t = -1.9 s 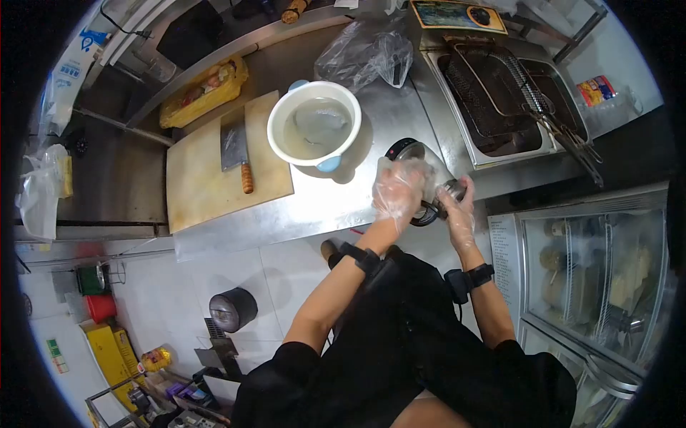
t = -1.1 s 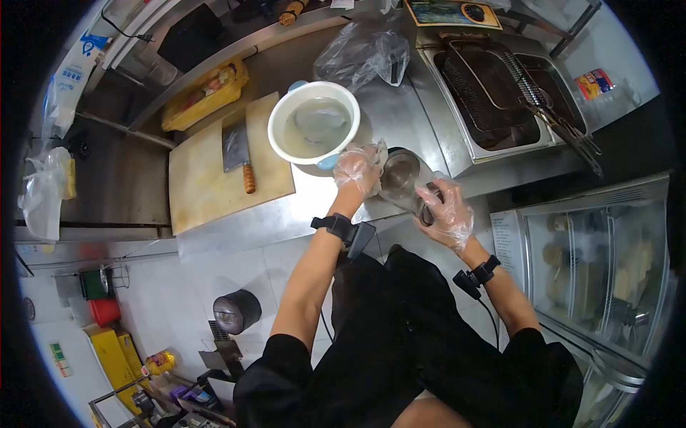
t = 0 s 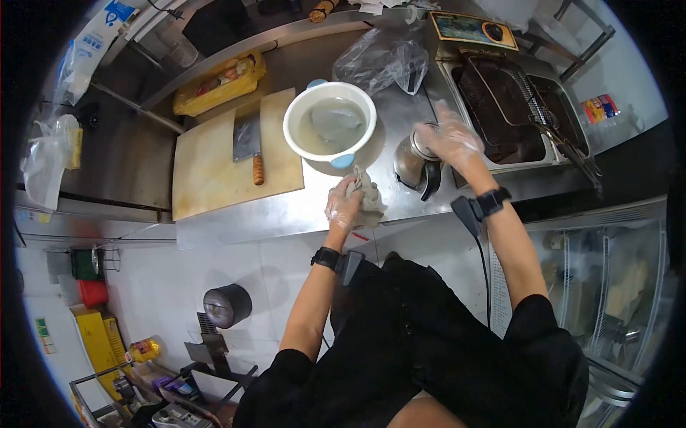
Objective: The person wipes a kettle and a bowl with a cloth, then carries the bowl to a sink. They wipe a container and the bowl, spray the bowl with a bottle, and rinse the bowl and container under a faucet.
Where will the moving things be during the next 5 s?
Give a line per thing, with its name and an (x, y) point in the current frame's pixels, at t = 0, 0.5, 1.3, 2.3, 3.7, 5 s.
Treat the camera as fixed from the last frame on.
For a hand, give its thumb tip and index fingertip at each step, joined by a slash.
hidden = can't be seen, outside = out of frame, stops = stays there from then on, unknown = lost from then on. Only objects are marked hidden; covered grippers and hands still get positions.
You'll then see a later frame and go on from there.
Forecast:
stainless steel kettle with black handle: (415, 160) (419, 157) (419, 157) (397, 154) (391, 155) (392, 168)
beige-grey cleaning cloth: (366, 197) (374, 198) (461, 222) (441, 188) (403, 150) (439, 186)
left hand: (359, 193)/(353, 179) (364, 194)/(355, 184) (432, 191)/(429, 184) (387, 152)/(388, 171) (366, 155)/(372, 175) (383, 181)/(380, 187)
right hand: (419, 135)/(442, 108) (426, 200)/(428, 186) (483, 225)/(467, 213) (431, 199)/(446, 176) (407, 170)/(402, 150) (434, 189)/(440, 191)

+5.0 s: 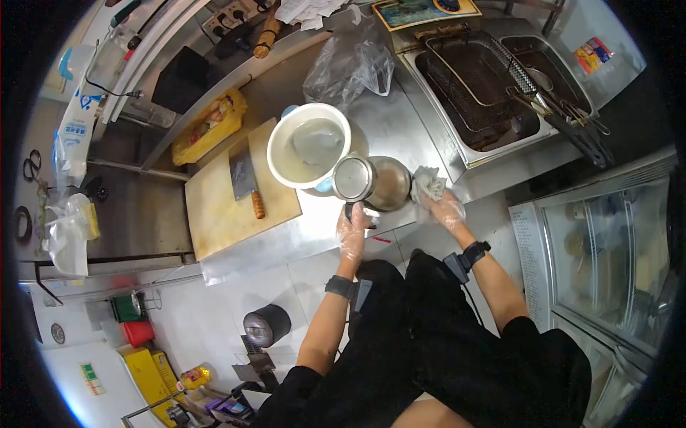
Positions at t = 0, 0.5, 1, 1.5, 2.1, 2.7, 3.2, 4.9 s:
stainless steel kettle with black handle: (373, 182) (375, 186) (383, 164) (381, 102) (381, 102) (381, 102) (381, 102) hidden
beige-grey cleaning cloth: (429, 187) (402, 150) (437, 199) (450, 200) (351, 206) (313, 234) (238, 262) (324, 361)
white plastic bowl with blue handles: (309, 146) (309, 146) (309, 146) (309, 146) (309, 146) (309, 146) (309, 147) (311, 175)
left hand: (357, 203)/(360, 207) (364, 208)/(364, 212) (379, 182)/(373, 188) (372, 157)/(359, 147) (300, 287)/(295, 283) (331, 246)/(316, 223) (247, 274)/(237, 263) (331, 372)/(326, 361)
right hand: (423, 193)/(432, 192) (398, 161)/(406, 155) (437, 199)/(446, 198) (447, 210)/(452, 203) (349, 223)/(353, 191) (343, 220)/(346, 205) (322, 165)/(330, 177) (338, 204)/(337, 204)

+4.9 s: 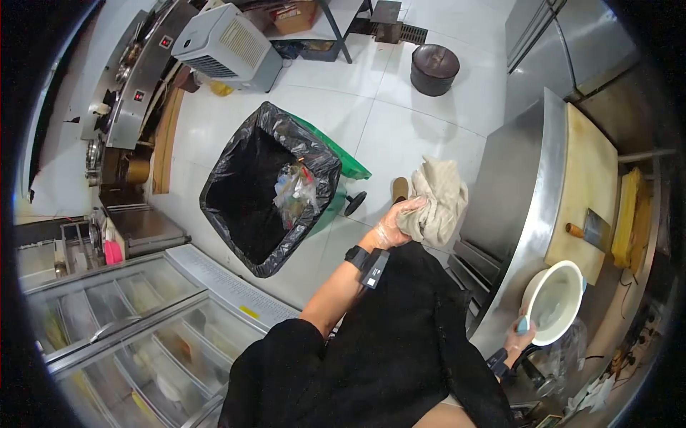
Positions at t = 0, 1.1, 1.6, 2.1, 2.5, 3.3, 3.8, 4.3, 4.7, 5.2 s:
beige-grey cleaning cloth: (434, 202) (358, 64) (320, 47) (283, 21) (243, 26) (196, 37) (175, 35) (183, 42) (188, 34) (188, 33)
white plastic bowl with blue handles: (553, 303) (421, 43) (350, 14) outside outside (209, 11) stops
left hand: (417, 201)/(429, 199) (366, 94)/(363, 70) (328, 45)/(327, 41) (277, 17)/(283, 17) (241, 24)/(244, 24) (192, 33)/(194, 41) (176, 37)/(172, 38) (183, 45)/(183, 44) (186, 34)/(187, 35) (183, 39)/(189, 33)
right hand: (528, 316)/(527, 312) (457, 66)/(453, 69) (388, 9)/(387, 18) outside outside (221, 5)/(222, 8) (217, 1)/(219, 5) outside/(233, 4) (209, 22)/(214, 24) (196, 31)/(198, 32)

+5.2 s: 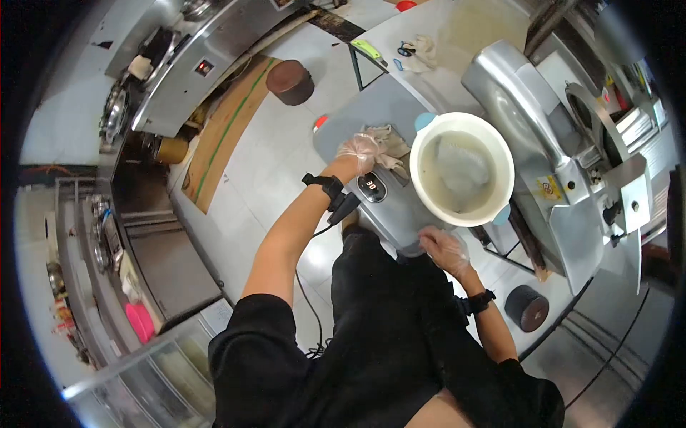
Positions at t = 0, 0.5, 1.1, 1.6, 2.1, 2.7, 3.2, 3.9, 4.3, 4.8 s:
beige-grey cleaning cloth: (384, 148) (374, 143) (387, 151) (396, 168) (354, 112) (355, 184) (404, 196) stops
left hand: (366, 157)/(385, 149) (362, 151)/(373, 146) (382, 161)/(383, 157) (389, 176)/(391, 176) (347, 117)/(359, 113) (352, 183)/(368, 176) (298, 152)/(301, 150) (312, 161)/(335, 145) stops
right hand: (425, 240)/(423, 236) (387, 221)/(389, 216) (400, 229)/(404, 226) (406, 231)/(408, 228) (398, 235)/(402, 232) (339, 194)/(376, 178) (398, 214)/(408, 199) (398, 207)/(407, 192) stops

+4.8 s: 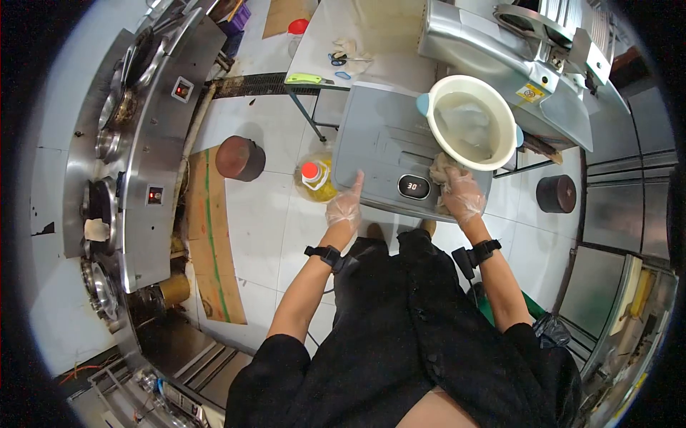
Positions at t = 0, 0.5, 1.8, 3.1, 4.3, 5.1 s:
beige-grey cleaning cloth: (446, 173) (443, 193) (391, 154) (393, 136) (336, 130) (481, 122)
left hand: (351, 203)/(356, 171) (353, 201)/(354, 169) (380, 153)/(381, 130) (398, 154)/(402, 152) (343, 130)/(342, 119) (471, 107)/(464, 106)
right hand: (449, 190)/(450, 171) (450, 192)/(454, 175) (436, 182)/(432, 171) (482, 217)/(481, 212) (500, 218)/(497, 214) (504, 122)/(499, 123)

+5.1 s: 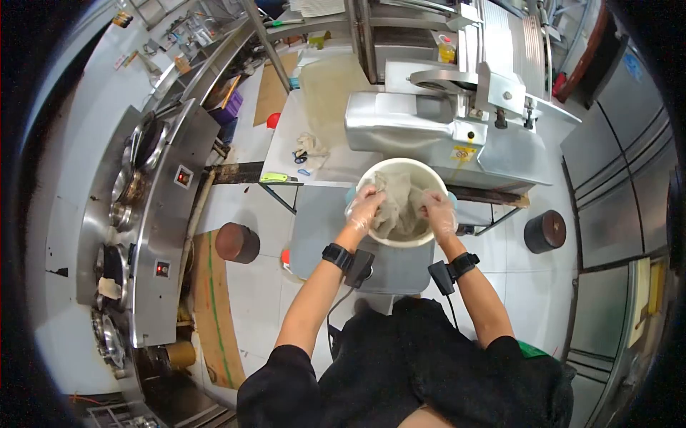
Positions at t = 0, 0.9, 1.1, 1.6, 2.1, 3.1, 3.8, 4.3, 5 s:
left hand: (384, 194)/(382, 192) (389, 220)/(392, 201) (389, 219)/(389, 207) (389, 210)/(385, 203) (394, 190)/(388, 187) (397, 224)/(393, 205) (415, 217)/(394, 193) (396, 205)/(388, 183) (421, 196)/(395, 189)
right hand: (425, 196)/(423, 198) (409, 231)/(406, 214) (407, 227)/(405, 212) (408, 224)/(403, 201) (414, 201)/(416, 192) (411, 217)/(405, 200) (416, 178)/(407, 175) (423, 185)/(421, 181) (422, 185)/(418, 187)

